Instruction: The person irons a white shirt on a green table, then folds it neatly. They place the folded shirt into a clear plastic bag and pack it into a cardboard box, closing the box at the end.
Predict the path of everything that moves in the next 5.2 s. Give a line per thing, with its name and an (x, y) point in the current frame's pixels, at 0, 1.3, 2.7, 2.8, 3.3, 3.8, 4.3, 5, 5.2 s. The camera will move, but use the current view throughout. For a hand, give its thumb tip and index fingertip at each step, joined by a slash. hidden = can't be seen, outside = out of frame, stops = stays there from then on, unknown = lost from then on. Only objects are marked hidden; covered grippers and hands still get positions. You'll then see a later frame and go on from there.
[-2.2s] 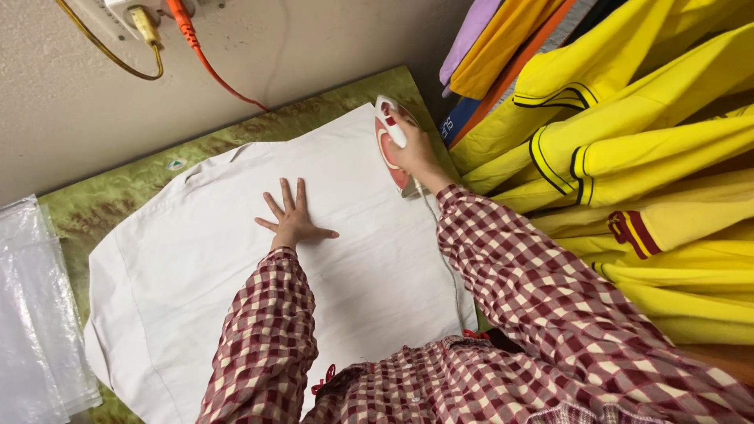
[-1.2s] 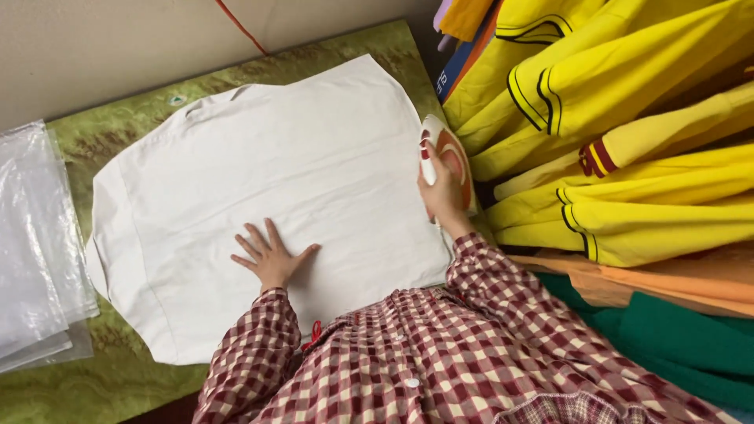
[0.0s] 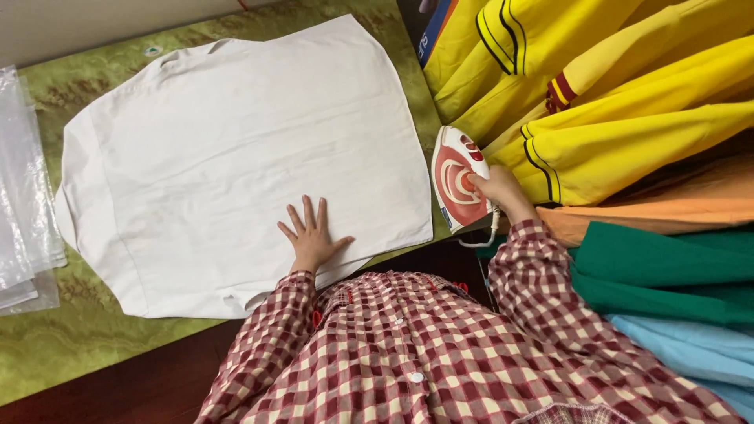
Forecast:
red and white iron: (459, 179) (466, 196) (476, 196) stops
white shirt: (247, 165) (247, 165) (244, 194) (239, 197) (246, 174) (234, 180) (228, 186) stops
left hand: (354, 241)/(324, 199) (277, 244)/(233, 230) (115, 331)/(121, 325) (103, 336)/(111, 329) (104, 265)/(108, 271) (91, 289)/(93, 298) (95, 299)/(71, 295) (103, 319)/(91, 308) (92, 325)/(92, 321)
right hand: (466, 179)/(477, 185) (475, 221)/(473, 213) (392, 235)/(390, 236) (390, 238)/(390, 237) (376, 184)/(380, 166) (390, 170)/(386, 169) (378, 192)/(384, 185) (387, 181)/(400, 184) (391, 169)/(395, 172)

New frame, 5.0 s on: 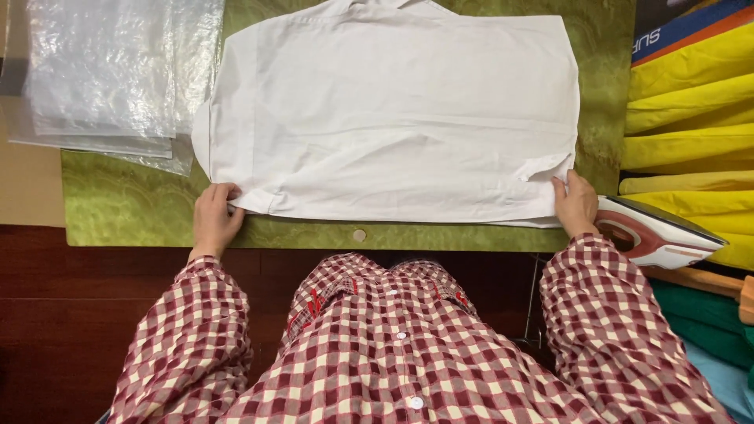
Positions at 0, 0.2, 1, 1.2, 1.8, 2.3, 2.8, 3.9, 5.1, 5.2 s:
white shirt: (391, 120) (390, 119) (390, 115) (392, 115) (408, 127) (415, 117) (408, 142) (383, 151) (400, 159) (400, 160)
left hand: (241, 207)/(237, 194) (229, 210)/(233, 206) (318, 190)/(309, 158) (277, 188)/(254, 161) (291, 46)/outside (289, 43)/(288, 27) (298, 107)/(290, 111) (230, 95)/(200, 93) (281, 98)/(271, 95) (282, 98)/(267, 101)
right hand: (553, 181)/(564, 188) (570, 172)/(574, 176) (487, 174)/(508, 151) (503, 182)/(525, 158) (529, 48)/(531, 14) (562, 73)/(554, 58) (562, 151)/(547, 134) (475, 75)/(476, 83) (549, 153)/(530, 152) (552, 153)/(539, 157)

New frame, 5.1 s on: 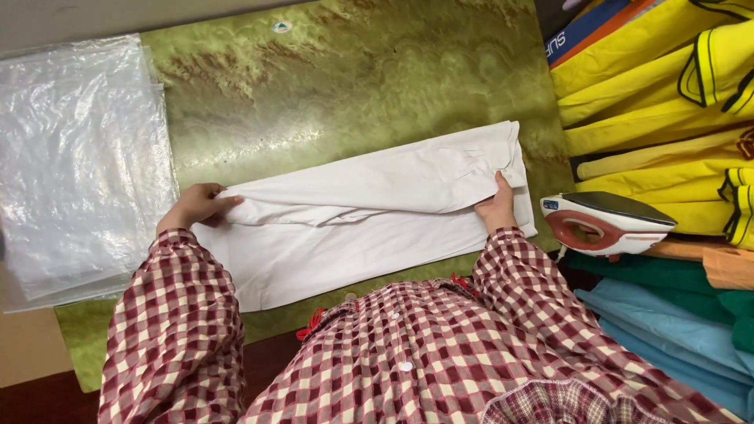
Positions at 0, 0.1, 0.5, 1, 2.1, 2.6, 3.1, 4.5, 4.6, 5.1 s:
left hand: (240, 201)/(231, 198) (241, 200)/(229, 204) (224, 192)/(211, 194) (203, 202)/(199, 204) (311, 259)/(303, 253) (346, 236)/(341, 208) (181, 216)/(185, 189) (347, 230)/(327, 203) (341, 232)/(314, 206) (306, 262)/(276, 245)
right hand: (499, 171)/(483, 172) (502, 169)/(493, 173) (494, 173)/(519, 175) (523, 164)/(539, 167) (505, 185)/(519, 185) (435, 180)/(437, 154) (451, 175)/(463, 150) (388, 211)/(385, 183) (383, 220)/(380, 192) (458, 227)/(464, 203)

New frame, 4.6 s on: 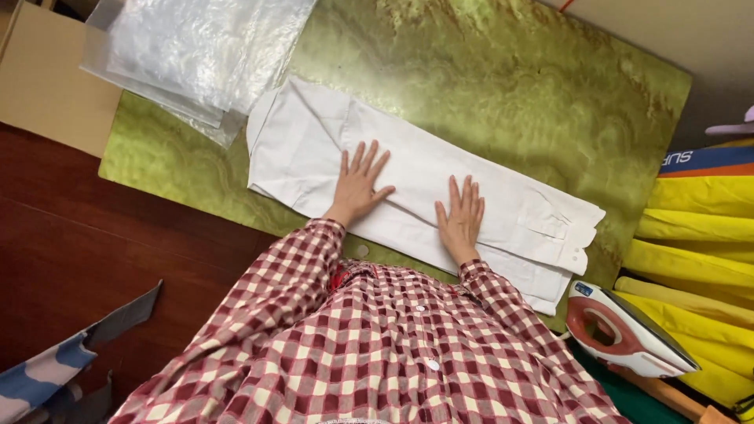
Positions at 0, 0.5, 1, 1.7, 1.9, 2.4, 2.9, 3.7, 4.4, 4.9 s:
white shirt: (415, 194) (415, 195) (417, 200) (409, 201) (406, 203) (401, 208) (409, 195) (412, 197) (413, 197) (407, 195)
left hand: (398, 188)/(389, 152) (348, 196)/(332, 165) (357, 211)/(360, 213) (365, 251)/(369, 238) (348, 253)/(350, 259) (343, 248)/(354, 256) (366, 181)/(364, 164) (213, 171)/(209, 159) (318, 184)/(306, 153) (525, 271)/(529, 243)
right hand: (437, 202)/(451, 178) (494, 252)/(515, 235) (370, 238)/(380, 210) (372, 263)/(361, 224) (394, 274)/(401, 248) (529, 304)/(532, 303) (538, 270)/(549, 260) (562, 250)/(582, 248) (510, 265)/(539, 258) (544, 253)/(549, 253)

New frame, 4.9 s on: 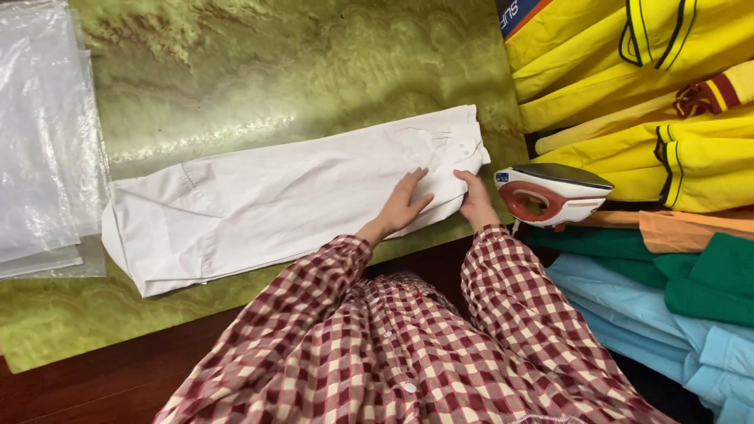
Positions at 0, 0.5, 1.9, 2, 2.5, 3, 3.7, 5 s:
white shirt: (300, 198) (266, 202) (278, 207) (295, 207) (270, 227) (254, 245) (267, 236) (278, 206)
left hand: (433, 197)/(426, 170) (264, 179)/(314, 167) (339, 206)/(310, 185) (346, 204)/(329, 185) (237, 251)/(252, 226) (227, 307)/(245, 298) (236, 292)/(247, 295) (257, 270)/(220, 243)
right hand: (448, 168)/(458, 164) (336, 256)/(317, 204) (375, 191)/(378, 172) (370, 195)/(371, 176) (250, 264)/(239, 223) (310, 232)/(302, 200) (335, 249)/(325, 215) (289, 237)/(290, 209)

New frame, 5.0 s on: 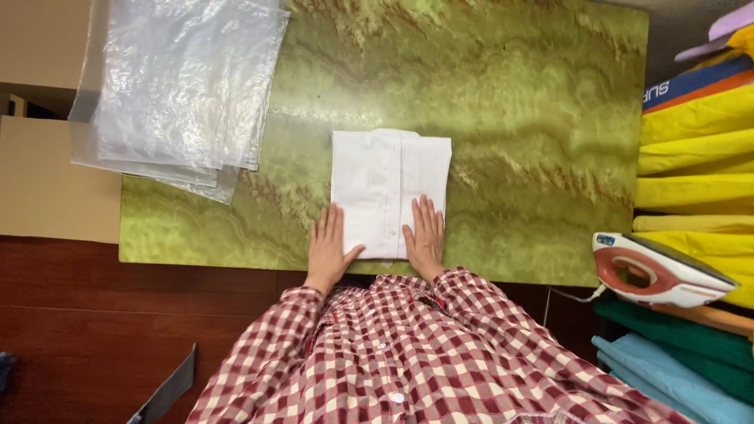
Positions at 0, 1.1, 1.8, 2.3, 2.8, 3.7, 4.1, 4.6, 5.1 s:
clear plastic bag: (183, 85) (183, 85) (151, 70) (140, 48) (140, 48) (223, 104) (317, 183) (360, 163) (376, 145)
brown cardboard box: (41, 42) (41, 42) (41, 42) (39, 17) outside (85, 33) (221, 49) (209, 46) (209, 46)
left hand: (367, 245)/(342, 210) outside outside outside outside outside (103, 87)/(122, 94) (201, 128)/(150, 89) (357, 246)/(374, 219)
right hand: (403, 226)/(412, 201) (29, 175)/(28, 149) (58, 109)/(79, 107) (57, 82)/(81, 61) (28, 98)/(56, 95) (254, 210)/(256, 194) (364, 267)/(370, 250) (415, 221)/(422, 214) (443, 168)/(443, 162)

